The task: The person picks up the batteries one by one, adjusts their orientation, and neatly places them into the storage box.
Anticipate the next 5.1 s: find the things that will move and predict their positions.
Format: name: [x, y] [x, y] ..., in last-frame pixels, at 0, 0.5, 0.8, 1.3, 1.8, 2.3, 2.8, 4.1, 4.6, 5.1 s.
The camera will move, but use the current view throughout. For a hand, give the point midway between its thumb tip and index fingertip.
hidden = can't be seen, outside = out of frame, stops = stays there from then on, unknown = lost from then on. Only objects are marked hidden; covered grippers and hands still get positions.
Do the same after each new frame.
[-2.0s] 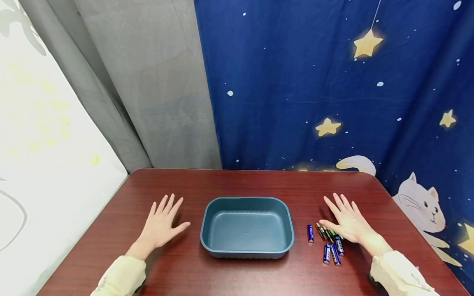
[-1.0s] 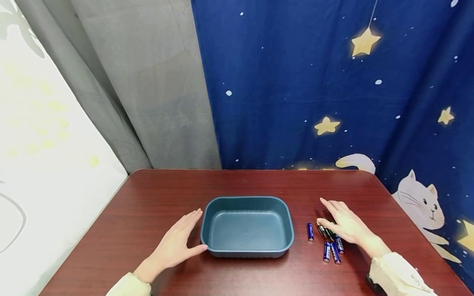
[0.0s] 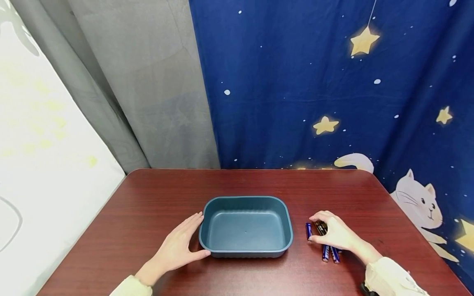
blue battery: [309, 231] [309, 232] [309, 231] [308, 229] [304, 218] [289, 210] [264, 209] [220, 219] [214, 227] [212, 229]
right hand: [305, 230] [306, 233] [306, 234] [305, 233] [301, 221] [285, 213] [260, 212] [215, 222] [210, 229] [207, 230]

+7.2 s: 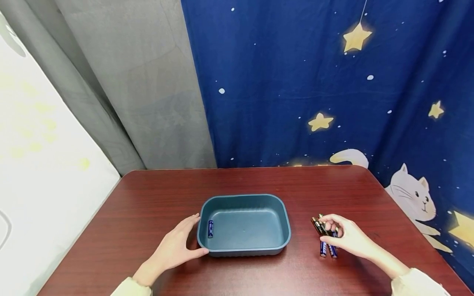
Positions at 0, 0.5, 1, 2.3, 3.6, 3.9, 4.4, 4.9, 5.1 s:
green battery: [332, 224] [332, 224] [332, 224] [334, 225] [289, 208] [257, 206] [234, 217] [224, 221] [223, 224]
right hand: [317, 231] [333, 236] [334, 228] [331, 228] [286, 211] [253, 210] [230, 220] [221, 224] [220, 227]

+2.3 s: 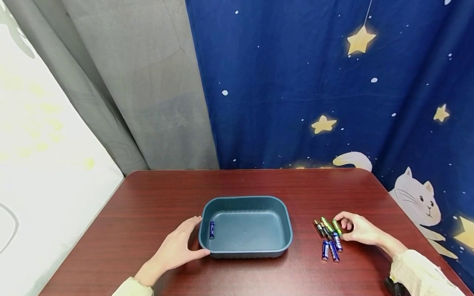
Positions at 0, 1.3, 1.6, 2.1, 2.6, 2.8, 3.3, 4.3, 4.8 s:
green battery: [337, 228] [292, 211] [259, 208] [236, 219] [226, 222] [225, 226] [221, 230] stops
right hand: [334, 231] [288, 213] [255, 212] [232, 222] [223, 226] [221, 228] [216, 232] [227, 218] [258, 211]

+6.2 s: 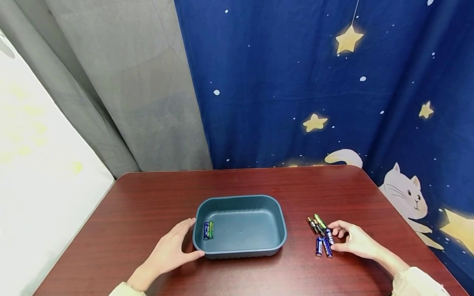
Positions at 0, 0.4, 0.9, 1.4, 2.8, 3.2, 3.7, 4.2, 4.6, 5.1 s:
blue battery: [330, 237] [330, 237] [332, 236] [323, 226] [233, 213] [220, 218] [212, 227] [215, 229] stops
right hand: [326, 239] [326, 241] [328, 240] [319, 229] [228, 216] [215, 221] [208, 229] [210, 231] [210, 227] [215, 222]

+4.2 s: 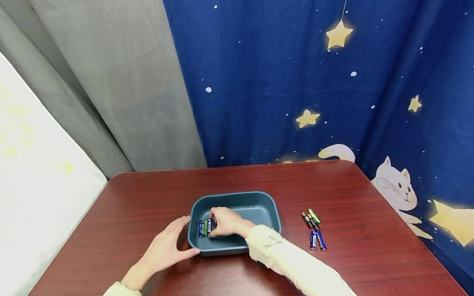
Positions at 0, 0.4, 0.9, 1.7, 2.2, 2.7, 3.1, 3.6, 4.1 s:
right hand: [205, 229] [205, 225] [210, 220] [247, 214] [285, 211] [311, 236] [318, 245] [318, 245] [315, 239]

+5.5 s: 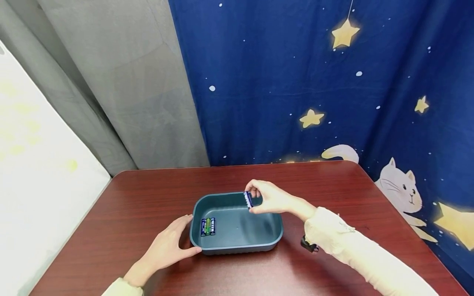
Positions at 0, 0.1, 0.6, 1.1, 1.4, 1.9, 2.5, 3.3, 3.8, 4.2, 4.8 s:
blue battery: [248, 200] [244, 201] [227, 209] [219, 222] [218, 224] stops
right hand: [245, 203] [240, 204] [222, 212] [214, 224] [212, 226] [211, 226] [211, 223] [253, 206] [287, 201] [304, 219] [312, 244]

